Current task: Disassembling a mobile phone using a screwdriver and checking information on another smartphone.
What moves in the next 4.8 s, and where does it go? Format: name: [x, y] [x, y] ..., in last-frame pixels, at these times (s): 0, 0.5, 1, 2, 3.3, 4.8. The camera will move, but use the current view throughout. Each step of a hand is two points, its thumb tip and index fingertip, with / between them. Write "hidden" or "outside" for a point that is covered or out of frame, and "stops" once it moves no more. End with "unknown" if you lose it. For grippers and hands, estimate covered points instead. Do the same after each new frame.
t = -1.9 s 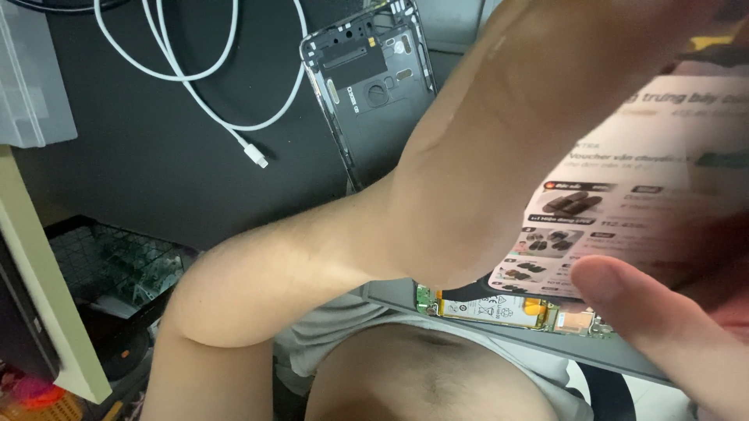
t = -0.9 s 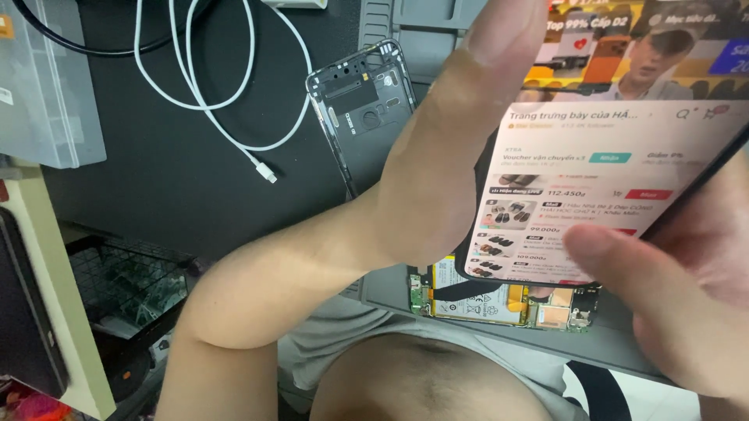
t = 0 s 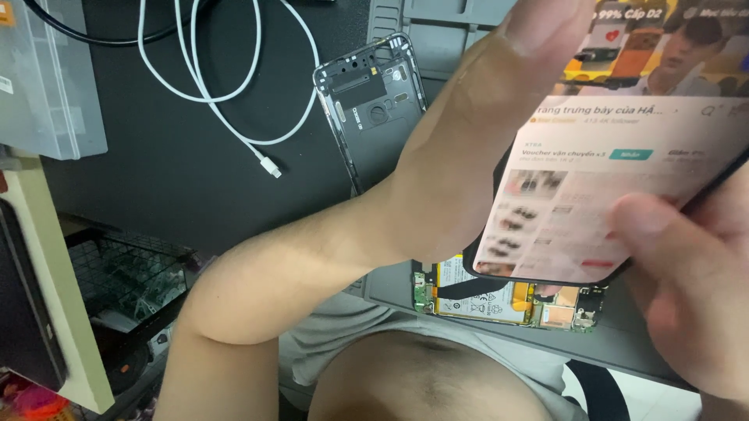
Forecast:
smartphone in black case: [620, 131] [626, 127] [624, 125] [613, 117] [635, 116] [624, 114]
left hand: [402, 66]/[422, 74] [390, 70]/[414, 76] [390, 76]/[416, 79] outside/[624, 11] [491, 29]/[574, 78] [494, 22]/outside
right hand: [612, 209]/[573, 124] [605, 213]/[579, 106] [622, 211]/[577, 120] [574, 229]/[616, 83] [596, 243]/[588, 128] [606, 229]/[602, 99]

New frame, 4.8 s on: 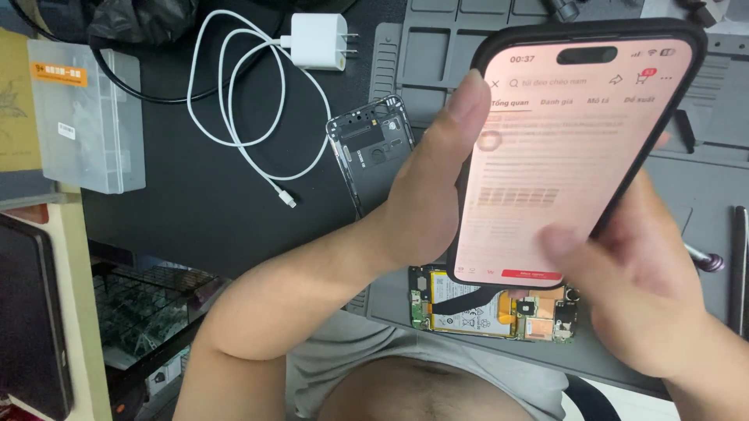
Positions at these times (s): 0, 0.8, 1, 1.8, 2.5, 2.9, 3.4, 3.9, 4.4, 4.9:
smartphone in black case: [564, 154] [564, 153] [563, 152] [571, 156] [578, 166] [571, 166] stops
left hand: [473, 99]/[544, 76] [476, 88]/[571, 91] [474, 87]/[561, 83] [509, 119]/[582, 116] [540, 183]/[588, 122] [518, 150]/[581, 122] [506, 132]/[599, 119] [508, 129]/[600, 119] [509, 130]/[599, 122] [509, 128]/[594, 127]
right hand: [560, 232]/[552, 145] [542, 233]/[548, 161] [546, 232]/[546, 148] [567, 234]/[556, 156] [592, 250]/[567, 147] [566, 251]/[556, 150] [542, 254]/[546, 156] [534, 250]/[549, 153] [528, 246]/[548, 146] [523, 241]/[547, 153]

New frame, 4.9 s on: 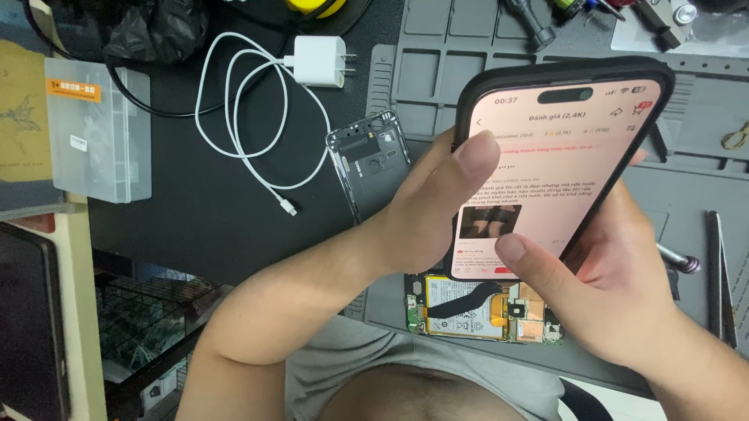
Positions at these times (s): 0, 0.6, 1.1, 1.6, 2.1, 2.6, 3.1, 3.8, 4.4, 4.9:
left hand: [493, 138]/[569, 137] [490, 133]/[562, 148] [492, 127]/[576, 161] [476, 110]/[559, 166] [502, 109]/[478, 221] [482, 105]/[559, 159] [481, 110]/[507, 184] [483, 113]/[534, 151] [489, 113]/[546, 163] [486, 111]/[544, 174]
right hand: [510, 240]/[531, 162] [507, 243]/[542, 223] [507, 244]/[540, 216] [513, 245]/[534, 228] [526, 241]/[532, 240] [532, 238]/[517, 167] [529, 236]/[519, 177] [583, 212]/[528, 201] [554, 224]/[517, 171] [555, 224]/[515, 177]

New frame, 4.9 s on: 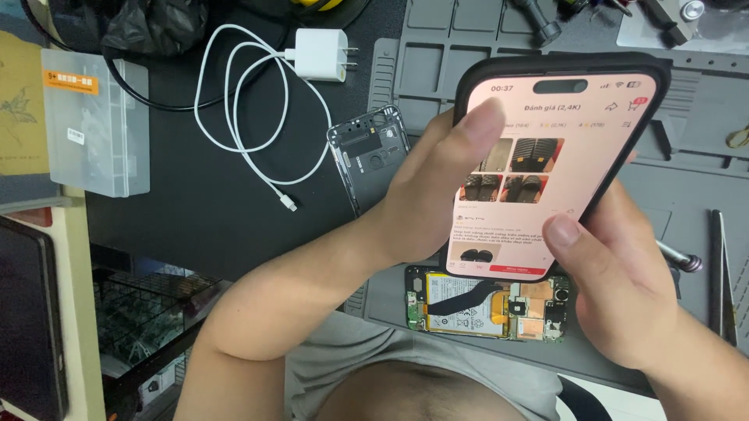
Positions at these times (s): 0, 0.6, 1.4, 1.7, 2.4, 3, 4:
smartphone in black case: [543, 165] [542, 168] [539, 169] [543, 171] [610, 133] [598, 148] [590, 153]
left hand: [492, 106]/[550, 171] [489, 108]/[534, 161] [474, 103]/[544, 136] [458, 106]/[535, 134] [513, 122]/[549, 30] [515, 112]/[535, 109] [527, 120]/[494, 148]
right hand: [560, 222]/[519, 174] [550, 228]/[515, 175] [553, 227]/[518, 178] [557, 228]/[523, 184] [584, 221]/[647, 103] [587, 209]/[648, 107] [601, 210]/[641, 117]

